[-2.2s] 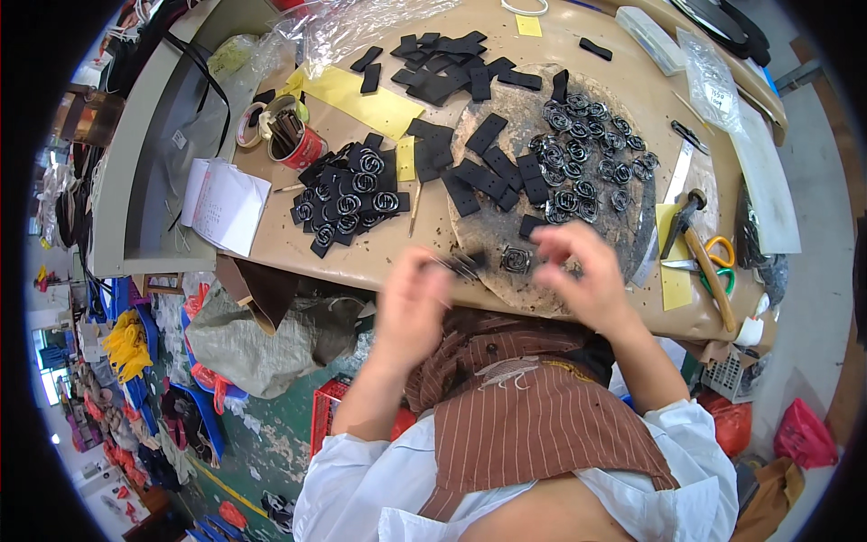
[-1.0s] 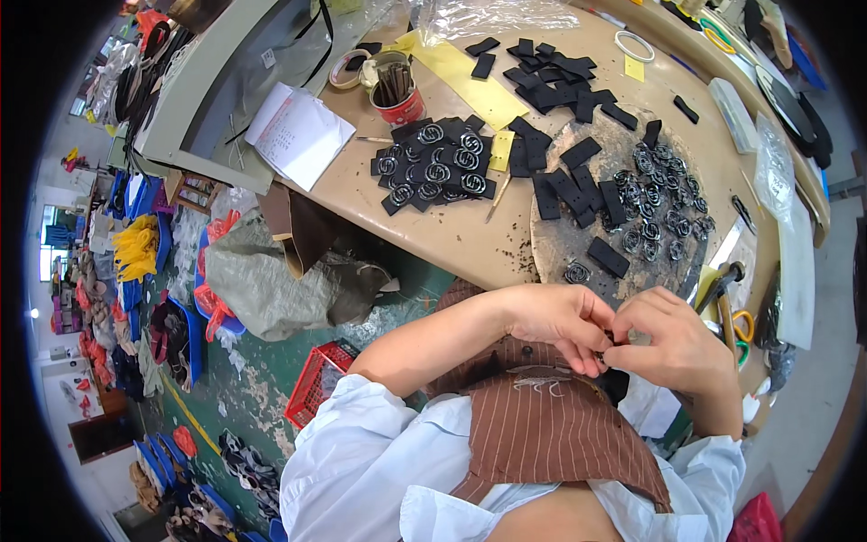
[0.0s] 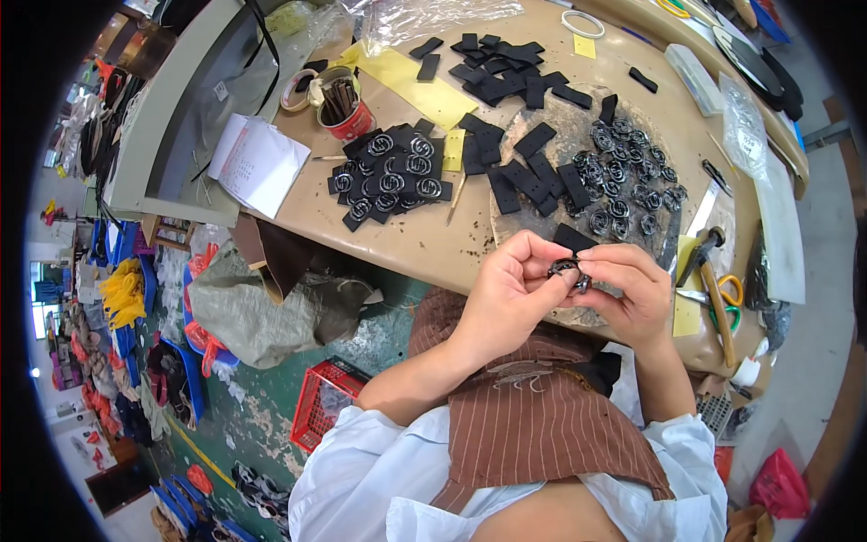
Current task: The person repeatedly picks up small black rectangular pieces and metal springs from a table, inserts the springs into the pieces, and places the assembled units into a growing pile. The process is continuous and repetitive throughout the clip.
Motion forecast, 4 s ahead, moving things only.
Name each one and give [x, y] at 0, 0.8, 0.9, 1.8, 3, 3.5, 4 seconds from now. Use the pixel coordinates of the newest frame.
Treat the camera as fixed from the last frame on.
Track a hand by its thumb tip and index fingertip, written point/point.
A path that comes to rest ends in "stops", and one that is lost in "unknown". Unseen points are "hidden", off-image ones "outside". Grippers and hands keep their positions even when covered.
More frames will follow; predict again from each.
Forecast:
round metal spring ornament: [569, 275] [571, 288] [573, 311] [584, 334] [613, 303] [604, 296] [600, 289]
black rectangular strip: [574, 240] [574, 240] [574, 240] [574, 240] [607, 275] [602, 284] [600, 284]
left hand: [568, 273]/[564, 256] [559, 288]/[567, 276] [566, 304]/[575, 295] [580, 313]/[574, 311] [593, 283]/[601, 255] [591, 293]/[602, 267] [588, 297]/[590, 249]
right hand: [574, 298]/[584, 264] [585, 298]/[584, 288] [590, 324]/[589, 317] [601, 338]/[604, 330] [615, 312]/[626, 297] [607, 309]/[617, 289] [610, 296]/[613, 272]

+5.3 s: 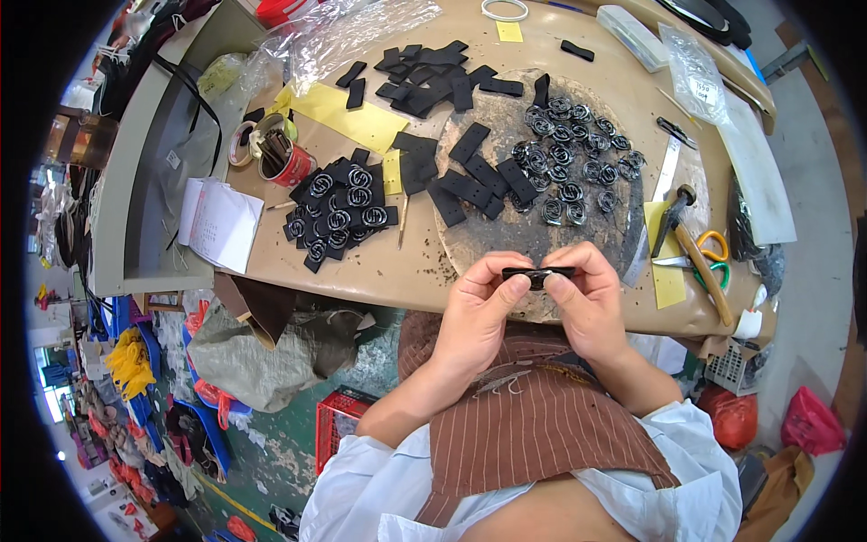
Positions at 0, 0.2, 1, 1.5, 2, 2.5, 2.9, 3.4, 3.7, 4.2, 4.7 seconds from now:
round metal spring ornament: [538, 279] [503, 256] hidden hidden hidden hidden hidden hidden hidden hidden hidden
black rectangular strip: [538, 274] [503, 252] [312, 276] [312, 276] [312, 276] hidden hidden hidden hidden hidden hidden
round metal spring ornament: [606, 202] [606, 202] [549, 271] [538, 268] [523, 343] [537, 302] [573, 299] [564, 280] [570, 320] [560, 305] [568, 329]
black rectangular strip: [465, 188] [465, 188] [465, 188] [465, 188] [465, 188] [465, 188] [465, 188] [486, 200] [519, 238] [522, 261] [511, 269]
left hand: [523, 279]/[524, 264] [481, 256]/[479, 245] [537, 275]/[543, 262] [522, 280]/[524, 259] [510, 338]/[507, 275] [372, 257]/[297, 249] [413, 180]/[371, 144] [463, 196]/[467, 182] [509, 233]/[517, 215] [525, 257]/[512, 263] [521, 259]/[521, 260]
right hand: [546, 287]/[553, 269] [559, 262]/[563, 234] [564, 287]/[554, 257] [528, 300]/[540, 289] [529, 362]/[514, 335] [542, 304]/[542, 288] [571, 310]/[579, 276] [570, 294]/[566, 269] [573, 320]/[584, 294] [568, 320]/[579, 301] [575, 336]/[586, 318]

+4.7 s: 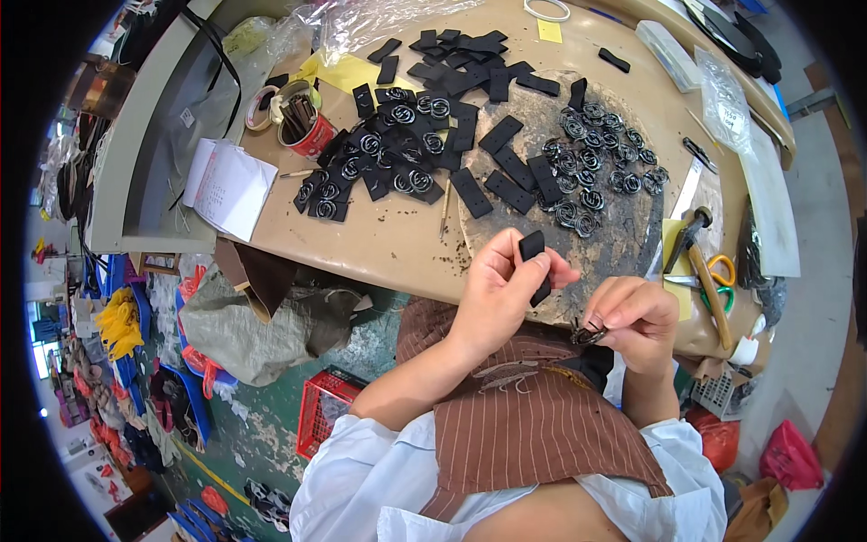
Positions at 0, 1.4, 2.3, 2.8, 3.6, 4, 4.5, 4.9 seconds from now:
round metal spring ornament: [587, 333] [572, 285] [561, 281] [541, 296] hidden hidden hidden hidden
black rectangular strip: [535, 267] [569, 280] [561, 277] [542, 292] hidden hidden hidden hidden
round metal spring ornament: [585, 226] [585, 226] [585, 226] [585, 226] [576, 246] [551, 266] [555, 288] [550, 284]
left hand: [547, 259]/[545, 259] [559, 291]/[565, 260] [549, 288]/[550, 277] [522, 296]/[528, 279] [568, 269]/[558, 233] [540, 264]/[549, 256] [551, 283]/[557, 273] [536, 284]/[542, 269]
right hand: [594, 342]/[607, 325] [578, 293]/[581, 256] [567, 289]/[573, 273] [549, 302]/[556, 290] [593, 237]/[593, 221] [564, 281]/[561, 254] [560, 306]/[565, 285] [556, 304]/[563, 277]

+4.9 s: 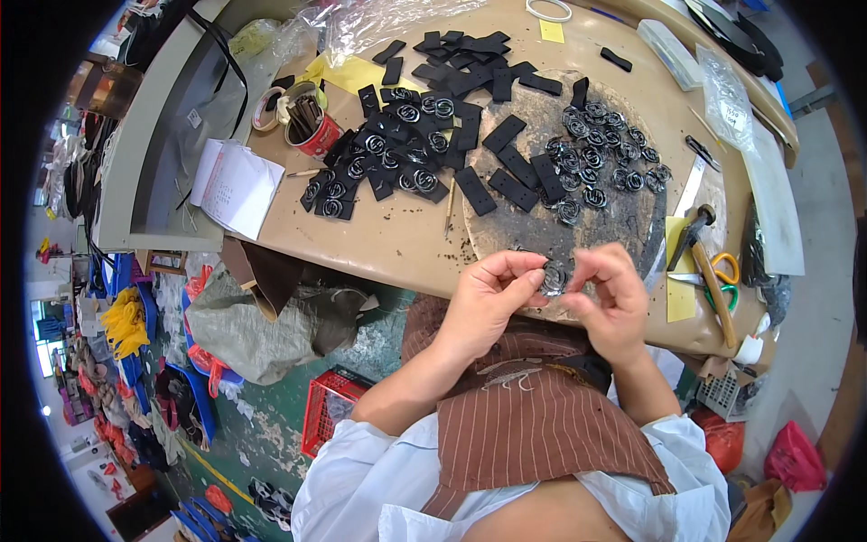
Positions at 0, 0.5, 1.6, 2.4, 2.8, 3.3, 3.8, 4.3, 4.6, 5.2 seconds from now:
round metal spring ornament: [553, 280] [548, 320] [569, 295] [562, 290] [554, 280] [557, 257] [559, 264] [552, 250] [565, 278] [502, 243]
black rectangular strip: [475, 191] [475, 191] [554, 258] [555, 284] [547, 272] [558, 255] [558, 260] [551, 247] [565, 278] [505, 241]
left hand: [539, 280]/[545, 265] [541, 305]/[547, 297] [549, 260]/[571, 249] [547, 286]/[559, 260] [547, 284]/[549, 248] [548, 266]/[539, 248] [549, 272]/[547, 252] [533, 252]/[540, 251] [506, 242]/[540, 288] [470, 232]/[473, 261]
right hand: [559, 301]/[565, 273] [561, 325]/[566, 309] [582, 302]/[584, 291] [569, 300]/[575, 283] [564, 289]/[569, 261] [569, 268]/[571, 248] [574, 265]/[570, 250] [554, 276]/[566, 238] [554, 304]/[563, 261] [566, 289]/[569, 242]

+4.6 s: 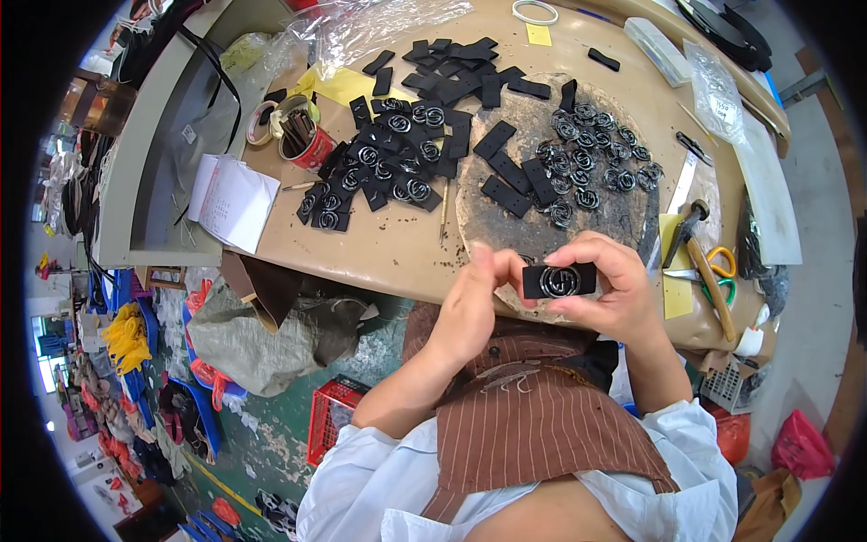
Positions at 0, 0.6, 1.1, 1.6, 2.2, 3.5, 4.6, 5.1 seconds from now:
round metal spring ornament: [558, 280] [496, 249] hidden hidden hidden hidden hidden hidden
black rectangular strip: [558, 280] [499, 246] hidden hidden hidden hidden hidden hidden
round metal spring ornament: [519, 263] [519, 263] [522, 266] [538, 276] [546, 302] [573, 289] [569, 293] [562, 295]
black rectangular strip: [505, 195] [505, 195] [505, 195] [505, 195] [505, 195] [520, 207] [565, 272] [557, 282]
left hand: [498, 247]/[535, 291] [465, 239]/[468, 267] [499, 268]/[486, 235] [534, 283]/[535, 268] [545, 297]/[546, 282] [508, 218]/[511, 194] [555, 293]/[563, 260] [546, 293]/[558, 266]
right hand: [549, 306]/[556, 263] [561, 290]/[563, 244] [526, 274]/[524, 255] [556, 271]/[556, 252] [548, 322]/[563, 305] [579, 305]/[582, 261] [575, 303]/[582, 287] [568, 301]/[574, 287]

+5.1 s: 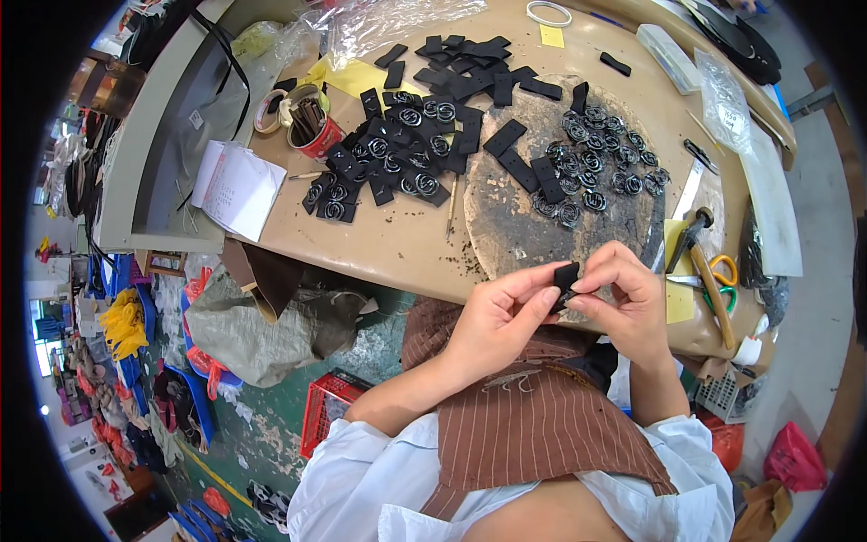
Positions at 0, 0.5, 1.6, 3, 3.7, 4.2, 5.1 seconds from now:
round metal spring ornament: [569, 294] [567, 280] [550, 270] hidden hidden hidden hidden
black rectangular strip: [564, 282] [573, 273] [551, 264] hidden hidden hidden hidden
round metal spring ornament: [568, 214] [568, 214] [568, 214] [559, 276] [554, 331] [595, 298] [603, 296]
black rectangular strip: [504, 138] [504, 138] [504, 138] [504, 138] [504, 138] [504, 138] [568, 202]
left hand: [552, 293]/[565, 266] [555, 298]/[548, 247] [537, 274]/[539, 253] [550, 273]/[548, 266] [546, 319]/[544, 268] [542, 209]/[538, 192] [559, 193]/[565, 194]
right hand: [573, 301]/[580, 287] [572, 288]/[570, 259] [558, 282]/[562, 263] [570, 295]/[578, 273] [565, 348]/[555, 320] [597, 316]/[605, 299] [607, 304]/[621, 289]

